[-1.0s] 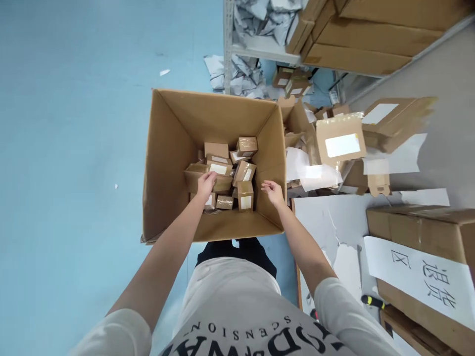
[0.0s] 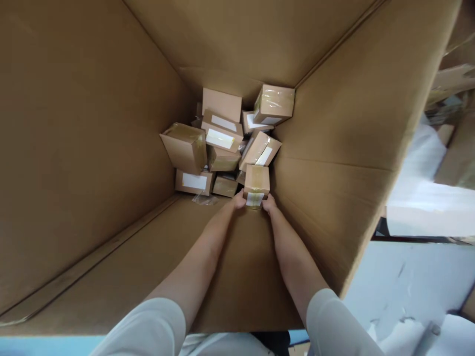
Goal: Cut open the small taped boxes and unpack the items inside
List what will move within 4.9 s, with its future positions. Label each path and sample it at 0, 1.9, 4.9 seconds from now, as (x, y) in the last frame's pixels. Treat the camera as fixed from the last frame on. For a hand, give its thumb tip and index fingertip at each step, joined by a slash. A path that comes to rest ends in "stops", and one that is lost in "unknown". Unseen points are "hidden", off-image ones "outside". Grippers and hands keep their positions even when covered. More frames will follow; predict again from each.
small taped cardboard box with white labels: (256, 186) (236, 175) outside
left hand: (253, 202)/(251, 191) (230, 185)/(228, 173) unknown
right hand: (258, 199)/(259, 192) (250, 172)/(249, 167) outside/(375, 355)

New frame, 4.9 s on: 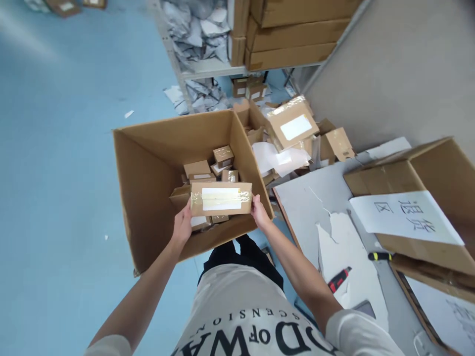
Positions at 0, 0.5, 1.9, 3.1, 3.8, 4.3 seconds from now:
small taped cardboard box with white labels: (221, 199) (304, 213) (348, 245) (348, 243) (345, 247) (337, 243)
right hand: (257, 194)/(244, 190) (352, 243)/(328, 222) (375, 282)/(359, 263) (348, 270)/(348, 264) (362, 269)/(350, 271) (351, 265)/(341, 264)

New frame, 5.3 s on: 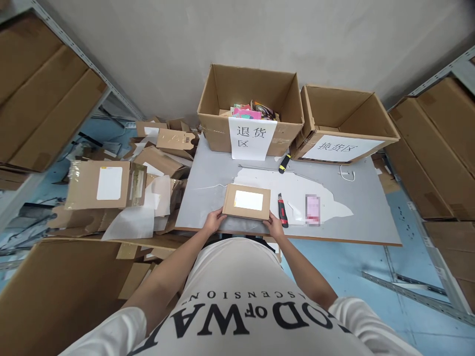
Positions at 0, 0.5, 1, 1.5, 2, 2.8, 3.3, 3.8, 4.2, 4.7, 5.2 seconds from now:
left hand: (228, 216)/(228, 207) (226, 208)/(225, 200) (225, 204)/(223, 197) (226, 203)/(223, 197) (224, 203)/(222, 198) (228, 215)/(228, 206) (224, 202)/(223, 197) (228, 204)/(226, 198) (228, 202)/(226, 197) (226, 217)/(223, 208) (225, 206)/(224, 201)
right hand: (264, 221)/(265, 207) (265, 213)/(264, 204) (268, 203)/(269, 200) (267, 201)/(266, 203) (268, 202)/(267, 204) (265, 218)/(264, 207) (268, 207)/(265, 208) (268, 199)/(267, 205) (267, 200)/(266, 202) (265, 221)/(266, 209) (266, 211)/(264, 210)

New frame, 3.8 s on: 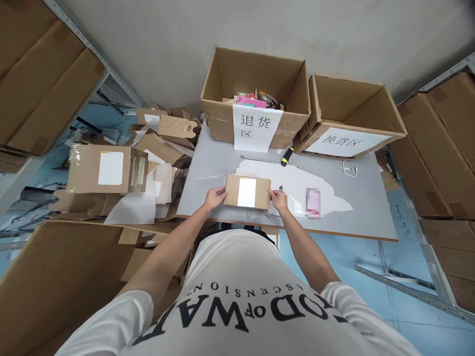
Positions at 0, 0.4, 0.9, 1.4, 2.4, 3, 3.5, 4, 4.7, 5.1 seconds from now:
red and black utility knife: (281, 190) (281, 190) (281, 190) (281, 190) (281, 190) (283, 196) (281, 193) (266, 154) (217, 174) (218, 174)
left hand: (230, 193)/(228, 188) (230, 192)/(227, 187) (227, 206)/(224, 197) (226, 196)/(226, 191) (232, 190)/(228, 185) (238, 198)/(239, 188) (243, 208)/(243, 195) stops
right hand: (269, 190)/(268, 197) (269, 192)/(267, 194) (266, 212)/(267, 200) (267, 202)/(265, 201) (269, 188)/(269, 194) (279, 208)/(284, 204) (280, 208)/(283, 203) (278, 175)/(274, 160) (249, 189)/(239, 181) (249, 188)/(238, 181)

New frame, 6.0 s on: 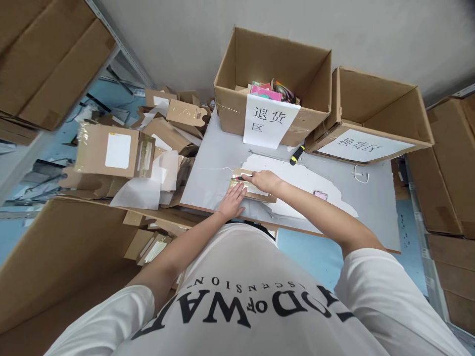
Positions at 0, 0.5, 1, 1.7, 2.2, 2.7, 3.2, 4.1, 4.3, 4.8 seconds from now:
small taped cardboard box with white labels: (253, 186) (254, 186) (253, 186) (257, 189) (257, 188) (257, 188) (257, 186) (246, 174) stops
red and black utility knife: (246, 178) (248, 181) (262, 184) (293, 195) (297, 198) (296, 192) (286, 192) (273, 176) (272, 175) (276, 189)
left hand: (244, 208)/(247, 189) (243, 208)/(247, 190) (243, 207)/(247, 190) (244, 205)/(248, 190) (243, 206)/(248, 190) (246, 207)/(248, 190) (233, 185)/(231, 178) (223, 173)/(224, 169) (227, 175)/(223, 168) (247, 190)/(242, 160)
right hand: (253, 182)/(243, 177) (254, 184)/(244, 178) (271, 187)/(258, 183) (310, 200)/(289, 193) (319, 207)/(295, 197) (298, 200)/(303, 187) (287, 195)/(286, 193) (274, 179)/(273, 177) (273, 178)/(272, 176) (279, 192)/(277, 190)

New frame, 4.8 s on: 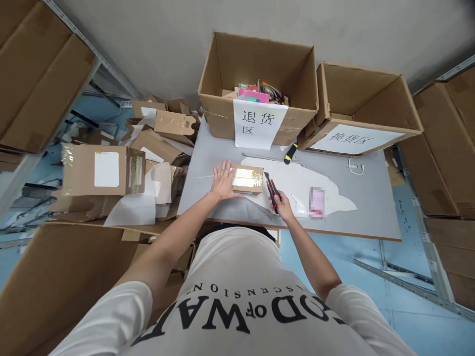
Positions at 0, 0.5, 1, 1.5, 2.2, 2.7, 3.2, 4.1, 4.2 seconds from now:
red and black utility knife: (272, 192) (273, 190) (274, 192) (274, 198) (273, 211) (282, 205) (273, 188) (269, 185) (272, 183)
left hand: (243, 195)/(235, 166) (247, 194)/(241, 166) (245, 193)/(241, 167) (246, 195)/(241, 168) (246, 195)/(242, 168) (246, 192)/(241, 168) (213, 169)/(215, 169) (207, 171)/(217, 179) (208, 174)/(218, 180)
right hand: (275, 194)/(273, 192) (276, 192)/(273, 189) (277, 196)/(274, 192) (276, 202)/(272, 199) (276, 215)/(272, 210) (283, 209)/(282, 203) (275, 191)/(271, 192) (270, 188)/(268, 186) (273, 186)/(272, 183)

